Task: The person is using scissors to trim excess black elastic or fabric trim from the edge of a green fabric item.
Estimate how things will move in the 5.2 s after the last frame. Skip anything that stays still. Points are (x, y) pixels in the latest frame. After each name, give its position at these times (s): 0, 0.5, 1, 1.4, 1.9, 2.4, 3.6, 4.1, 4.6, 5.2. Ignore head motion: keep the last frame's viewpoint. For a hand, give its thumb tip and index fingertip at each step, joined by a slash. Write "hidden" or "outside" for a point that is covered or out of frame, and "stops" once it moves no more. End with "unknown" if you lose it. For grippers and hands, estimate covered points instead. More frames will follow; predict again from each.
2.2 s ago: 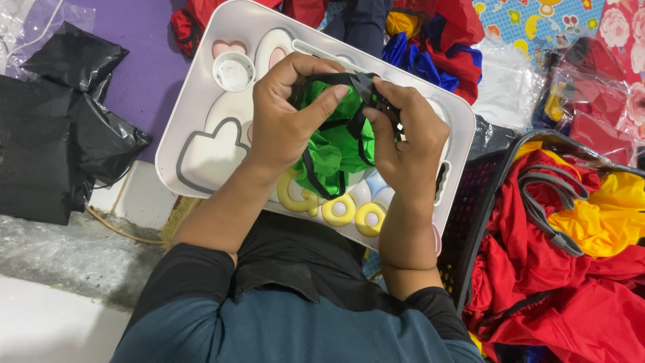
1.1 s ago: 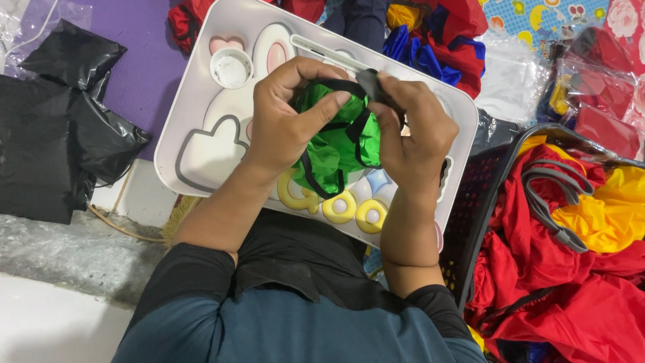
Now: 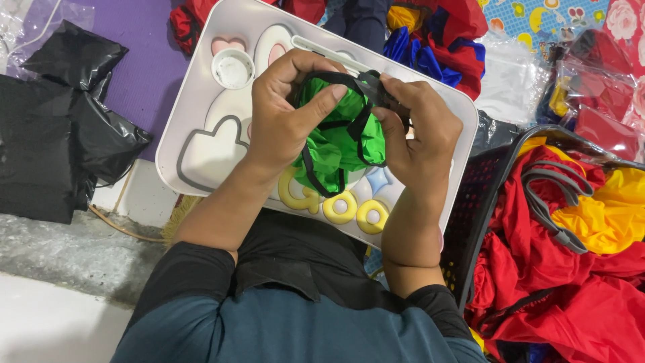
small black thread snips: (384, 97) (386, 98) (401, 99) (403, 97) (382, 103) (381, 105) (398, 102) (408, 98) (380, 97) (390, 100)
left hand: (343, 87)/(335, 75) (349, 91)/(343, 81) (347, 93)/(343, 81) (344, 92)/(339, 81) (344, 98)/(345, 85) (344, 102)/(346, 87) (346, 99)/(345, 85) (346, 92)/(341, 79) (346, 91)/(341, 78) (344, 91)/(346, 80)
right hand: (381, 102)/(385, 84) (377, 107)/(385, 84) (387, 105)/(404, 84) (391, 102)/(405, 84) (381, 111)/(382, 91) (380, 112)/(381, 93) (395, 109)/(402, 91) (395, 103)/(409, 82) (376, 102)/(380, 84) (379, 102)/(388, 80)

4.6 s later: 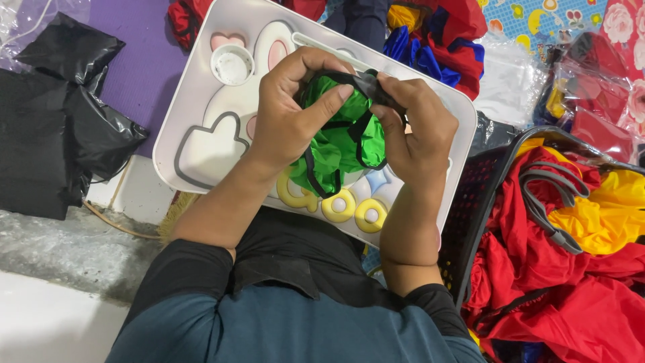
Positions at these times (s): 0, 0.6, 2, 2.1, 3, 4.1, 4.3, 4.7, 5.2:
green fabric cover with black elastic trim: (339, 136) (339, 135) (347, 138) (347, 139) (348, 136) stops
small black thread snips: (383, 95) (393, 98) (420, 108) (415, 109) (399, 99) (396, 102) (404, 97) (393, 101) (423, 89)
left hand: (349, 88)/(344, 75) (348, 88)/(350, 77) (357, 95)/(361, 99) (355, 96)/(361, 97) (339, 80)/(347, 80) (333, 71)/(346, 70) (335, 73)/(346, 75) (342, 79)/(353, 80) (347, 80)/(356, 83)
right hand: (378, 99)/(382, 82) (382, 100)/(391, 77) (404, 105)/(405, 106) (395, 103)/(398, 107) (393, 103)/(397, 85) (386, 106)/(393, 86) (393, 101)/(402, 82) (385, 104)/(388, 88) (415, 94)/(421, 69)

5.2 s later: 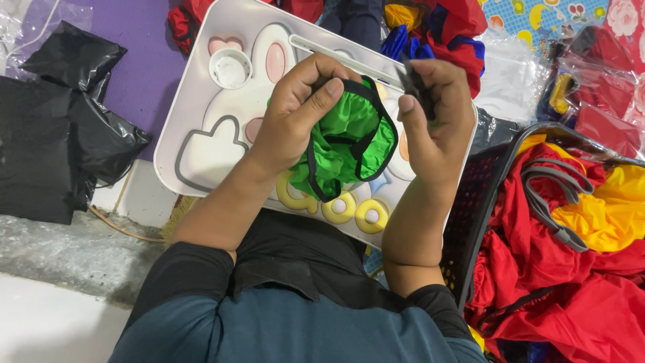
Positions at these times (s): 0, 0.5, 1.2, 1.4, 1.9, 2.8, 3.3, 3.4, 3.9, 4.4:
green fabric cover with black elastic trim: (347, 137) (349, 136) (346, 137) (345, 137) (344, 139) (341, 141) (345, 141) (343, 142) (352, 117) (343, 124)
small black thread snips: (417, 89) (402, 102) (393, 103) (390, 102) (393, 106) (389, 109) (419, 101) (411, 117) (462, 110) (458, 105)
left hand: (340, 82)/(350, 85) (335, 75)/(347, 76) (334, 82)/(341, 82) (332, 80)/(342, 80) (333, 79)/(343, 79) (333, 82)/(343, 84) (345, 91)/(353, 91) (360, 105)/(365, 103) (329, 71)/(334, 62) (305, 61)/(305, 87)
right hand: (409, 95)/(415, 69) (391, 104)/(393, 85) (389, 105)/(390, 90) (388, 105)/(389, 93) (385, 110)/(387, 91) (381, 115)/(384, 97) (405, 106)/(424, 92) (376, 119)/(403, 94) (427, 87)/(436, 84) (423, 97)/(413, 85)

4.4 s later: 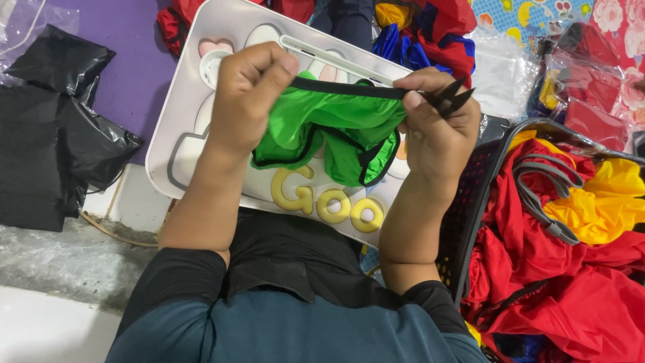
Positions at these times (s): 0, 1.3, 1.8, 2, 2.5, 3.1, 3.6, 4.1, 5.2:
green fabric cover with black elastic trim: (333, 123) (340, 141) (341, 123) (340, 124) (344, 121) (357, 125) (359, 115) (355, 121) (367, 113)
small black thread snips: (445, 102) (402, 119) (463, 90) (463, 88) (443, 91) (451, 103) (495, 82) (434, 81) (508, 81)
left hand: (292, 60)/(294, 86) (354, 105)/(359, 102) (326, 87)/(320, 96) (313, 77)/(297, 106) (319, 88)/(328, 94) (351, 109)/(348, 97) (304, 70)/(304, 91) (322, 89)/(333, 79) (302, 64)/(302, 79)
right hand: (411, 94)/(401, 83) (366, 103)/(371, 102) (433, 85)/(429, 82) (434, 85)/(429, 80) (427, 71)/(417, 75) (414, 91)/(419, 94) (466, 71)/(466, 75) (412, 69)/(407, 64) (479, 73)/(483, 78)

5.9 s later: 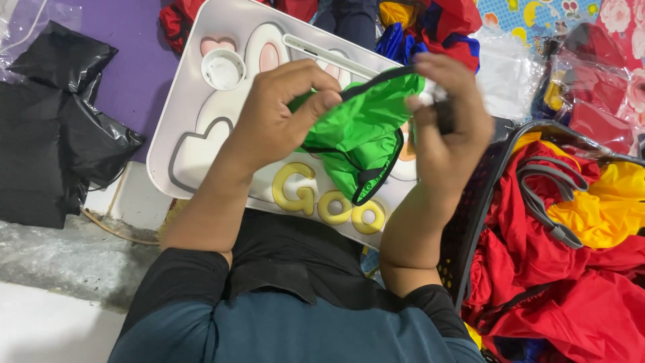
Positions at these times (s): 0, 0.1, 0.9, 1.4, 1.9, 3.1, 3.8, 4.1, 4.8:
green fabric cover with black elastic trim: (358, 131) (352, 142) (355, 116) (354, 123) (357, 123) (344, 141) (374, 106) (365, 123) (352, 117)
small black thread snips: (441, 111) (409, 119) (473, 110) (499, 96) (488, 98) (403, 129) (483, 121) (505, 104) (422, 126)
left hand: (341, 98)/(340, 104) (352, 113)/(352, 109) (323, 80)/(322, 77) (291, 79)/(293, 93) (292, 78)/(291, 91) (351, 108)/(360, 98) (341, 89)/(347, 83) (330, 97)/(331, 104) (307, 71)/(311, 70)
right hand: (411, 92)/(420, 72) (373, 106)/(375, 84) (444, 92)/(437, 88) (470, 90)/(465, 98) (460, 94)/(454, 101) (361, 108)/(373, 88) (469, 92)/(462, 87) (485, 82)/(476, 85) (412, 86)/(410, 94)

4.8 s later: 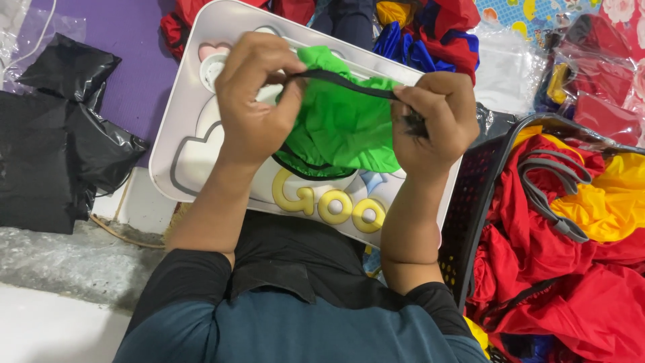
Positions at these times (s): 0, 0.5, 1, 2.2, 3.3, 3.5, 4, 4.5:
green fabric cover with black elastic trim: (345, 116) (348, 105) (351, 110) (361, 117) (347, 130) (343, 130) (342, 141) (337, 136)
small black thread snips: (414, 123) (438, 140) (454, 124) (441, 89) (423, 86) (399, 94) (374, 89) (411, 83)
left hand: (298, 72)/(301, 71) (261, 62)/(263, 73) (300, 69)/(303, 72) (333, 102)/(343, 89) (329, 86)/(344, 84) (325, 80)/(348, 75) (331, 89)/(349, 88) (331, 103)/(332, 91)
right hand: (404, 84)/(401, 91) (451, 85)/(440, 103) (437, 79)/(441, 93) (407, 82)/(413, 80) (398, 76)/(408, 62) (383, 96)/(382, 67) (357, 97)/(374, 81) (394, 90)/(415, 69)

